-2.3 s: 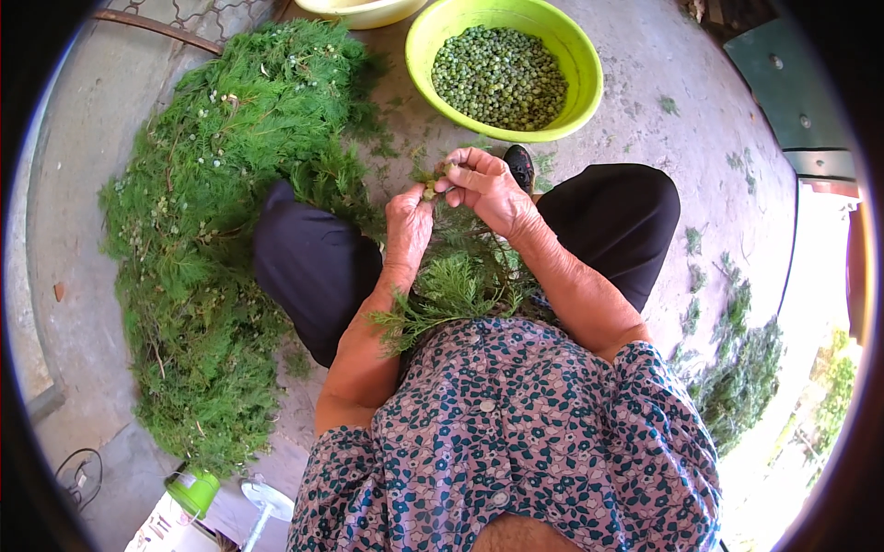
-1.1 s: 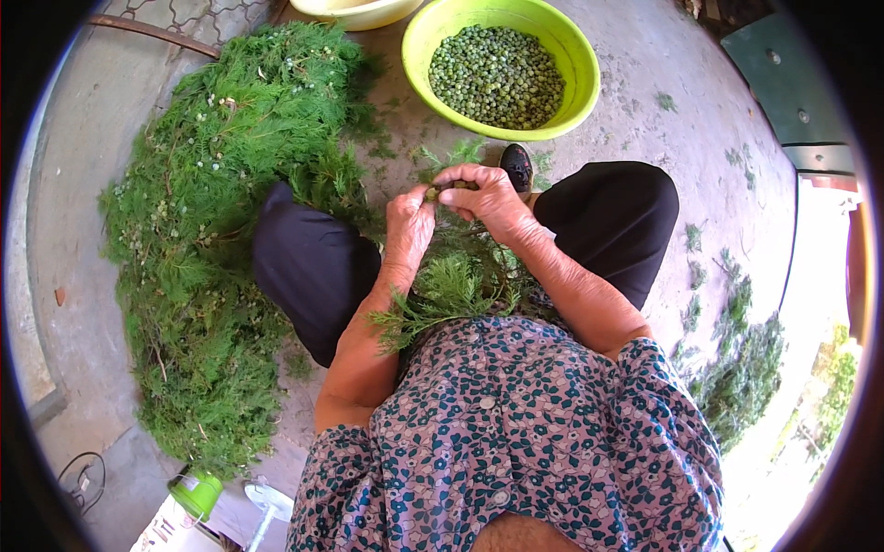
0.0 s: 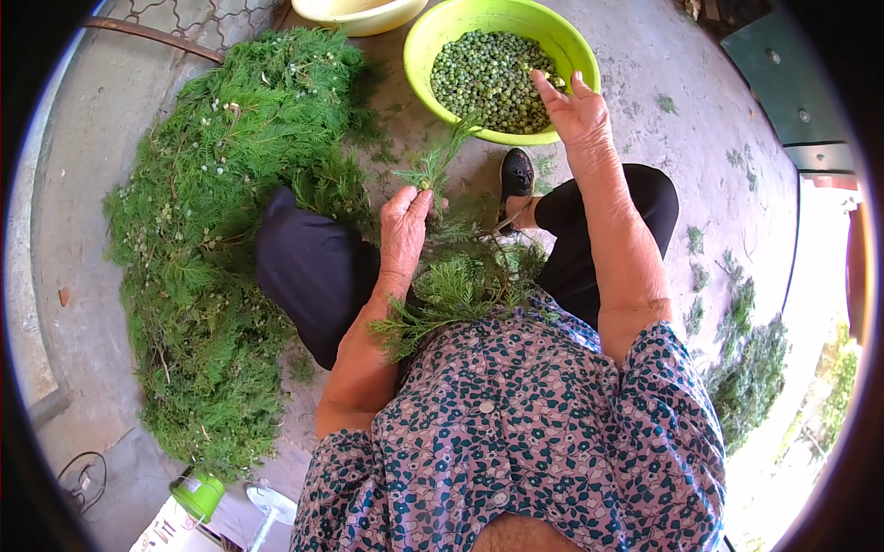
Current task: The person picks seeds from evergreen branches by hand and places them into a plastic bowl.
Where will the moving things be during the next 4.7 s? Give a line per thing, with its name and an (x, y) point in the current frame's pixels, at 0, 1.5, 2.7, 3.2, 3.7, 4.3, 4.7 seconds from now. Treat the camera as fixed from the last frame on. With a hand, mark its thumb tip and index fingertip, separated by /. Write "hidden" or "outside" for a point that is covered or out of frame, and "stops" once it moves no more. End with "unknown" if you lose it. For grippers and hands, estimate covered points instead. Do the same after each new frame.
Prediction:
evergreen branch: (456, 255) (440, 246) (447, 237) (419, 175) (374, 128) (343, 119) (336, 102)
left hand: (431, 191)/(435, 201) (400, 183)/(405, 187) (439, 171)/(441, 177) (397, 174)/(385, 163) (314, 79)/(321, 77) (276, 87)/(281, 78) (303, 84)/(303, 77)
right hand: (568, 72)/(555, 69) (452, 218)/(447, 195) (422, 237)/(415, 222) (433, 193)/(426, 180) (412, 143)/(403, 130) (435, 164)/(461, 119) (376, 95)/(376, 84)

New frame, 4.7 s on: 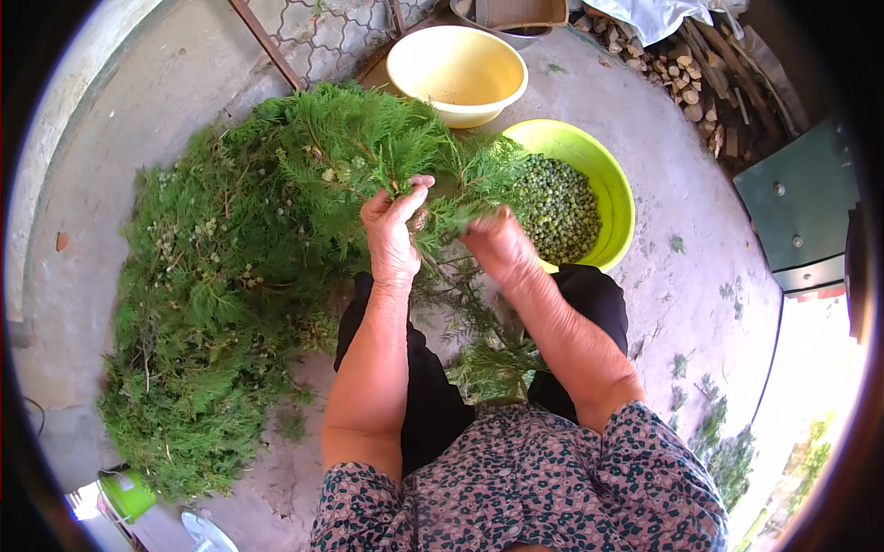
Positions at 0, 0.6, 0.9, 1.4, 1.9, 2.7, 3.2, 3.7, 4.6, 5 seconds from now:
evergreen branch: (442, 214) (445, 216) (456, 212) (478, 204) (467, 191) (492, 153) (462, 156) (454, 160) (475, 182) (462, 172)
small bunch of green seeds: hidden hidden hidden hidden hidden hidden (463, 155) (450, 151) (487, 166) (508, 147)
left hand: (419, 187)/(421, 182) (435, 185)/(419, 165) (473, 187)/(449, 155) (418, 155)/(418, 145) (477, 152)/(467, 142) (484, 187)/(488, 165) (476, 173)/(464, 151) (459, 168)/(450, 169) (474, 178)/(476, 179) (457, 174)/(454, 179)
right hand: (465, 216)/(463, 204) (453, 245)/(440, 194) (456, 229)/(445, 212) (537, 136)/(506, 142) (566, 141)/(534, 158) (543, 176)/(545, 164) (546, 167)/(602, 141) (504, 163)/(500, 148) (478, 178)/(479, 155) (511, 148)/(502, 140)

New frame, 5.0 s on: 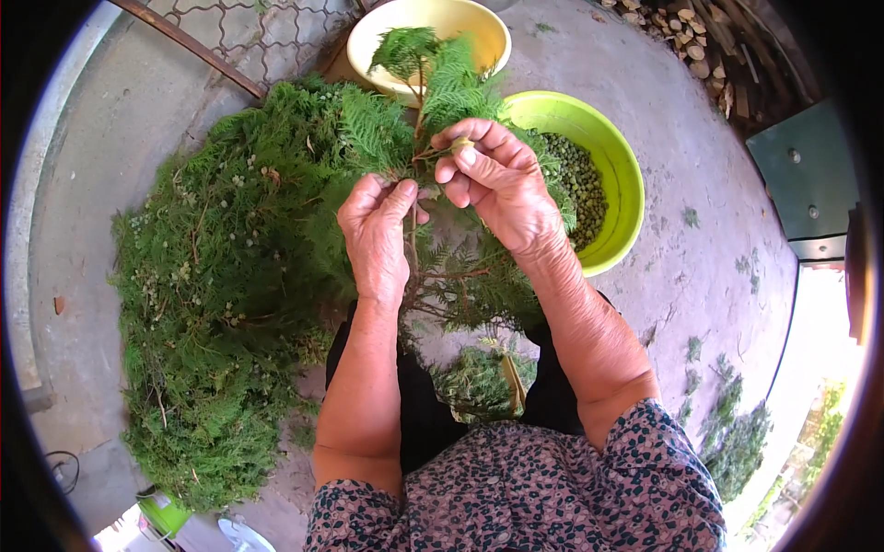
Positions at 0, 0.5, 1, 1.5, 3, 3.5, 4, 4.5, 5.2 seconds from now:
evergreen branch: (418, 179) (409, 177) (413, 180) (395, 183) (420, 199) (426, 201) (452, 198) (432, 200) (349, 243)
left hand: (413, 183)/(410, 189) (400, 183)/(398, 189) (409, 183)/(416, 189) (387, 178)/(391, 183) (413, 206)/(401, 196) (406, 201)/(398, 198) (415, 206)/(404, 192) (380, 176)/(371, 159) (252, 218)/(289, 192)
right hand: (464, 148)/(453, 138) (434, 184)/(431, 174) (427, 198)/(426, 193) (461, 152)/(454, 155) (427, 216)/(419, 185) (469, 208)/(461, 200) (615, 134)/(593, 144) (622, 175)/(615, 173) (520, 246)/(512, 239)

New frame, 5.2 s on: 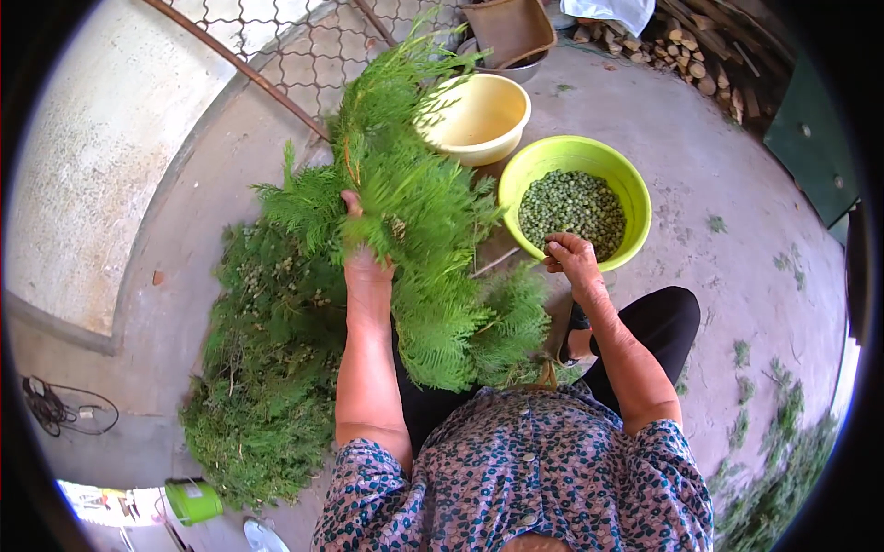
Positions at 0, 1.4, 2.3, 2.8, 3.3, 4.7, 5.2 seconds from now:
evergreen branch: (414, 235) (335, 274) (387, 213) (459, 150) (606, 82) (509, 172) hidden
left hand: (347, 206)/(373, 195) (289, 233)/(299, 245) (270, 179)/(265, 192) (378, 237)/(384, 243) (431, 219)/(438, 224) (432, 158)/(450, 143) (594, 226)/(595, 219)
right hand: (552, 245)/(546, 241) (542, 292)/(543, 262) (575, 325)/(583, 335) (588, 303)/(581, 310) (653, 269)/(642, 272) (534, 256)/(541, 252) unknown

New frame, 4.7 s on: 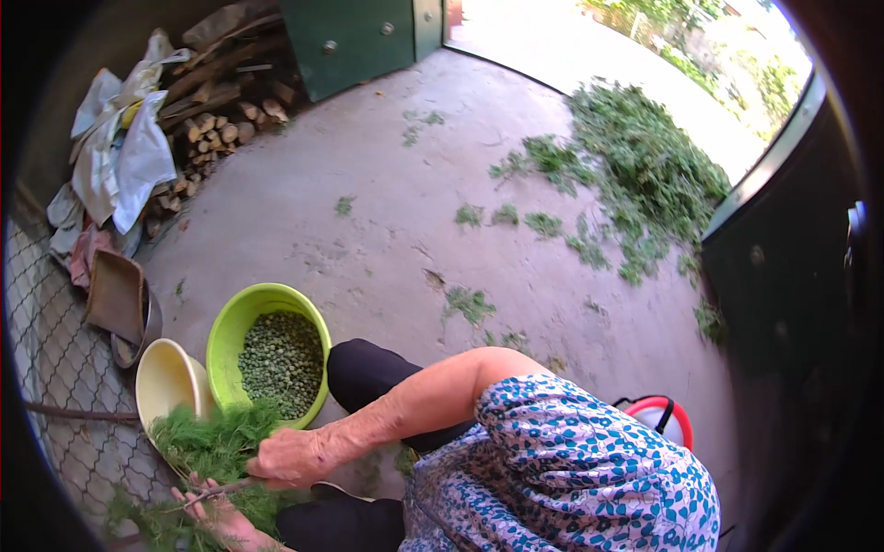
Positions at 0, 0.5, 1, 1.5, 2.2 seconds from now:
evergreen branch: (207, 462) (407, 55) hidden hidden hidden
left hand: (189, 507)/(179, 483) (266, 409)/(264, 397) (263, 415)/(262, 408) (240, 476)/(242, 467) outside
right hand: (276, 488)/(276, 475) (530, 89)/(527, 99) (552, 144)/(548, 138) (286, 310)/(280, 306) (293, 502)/(284, 498)

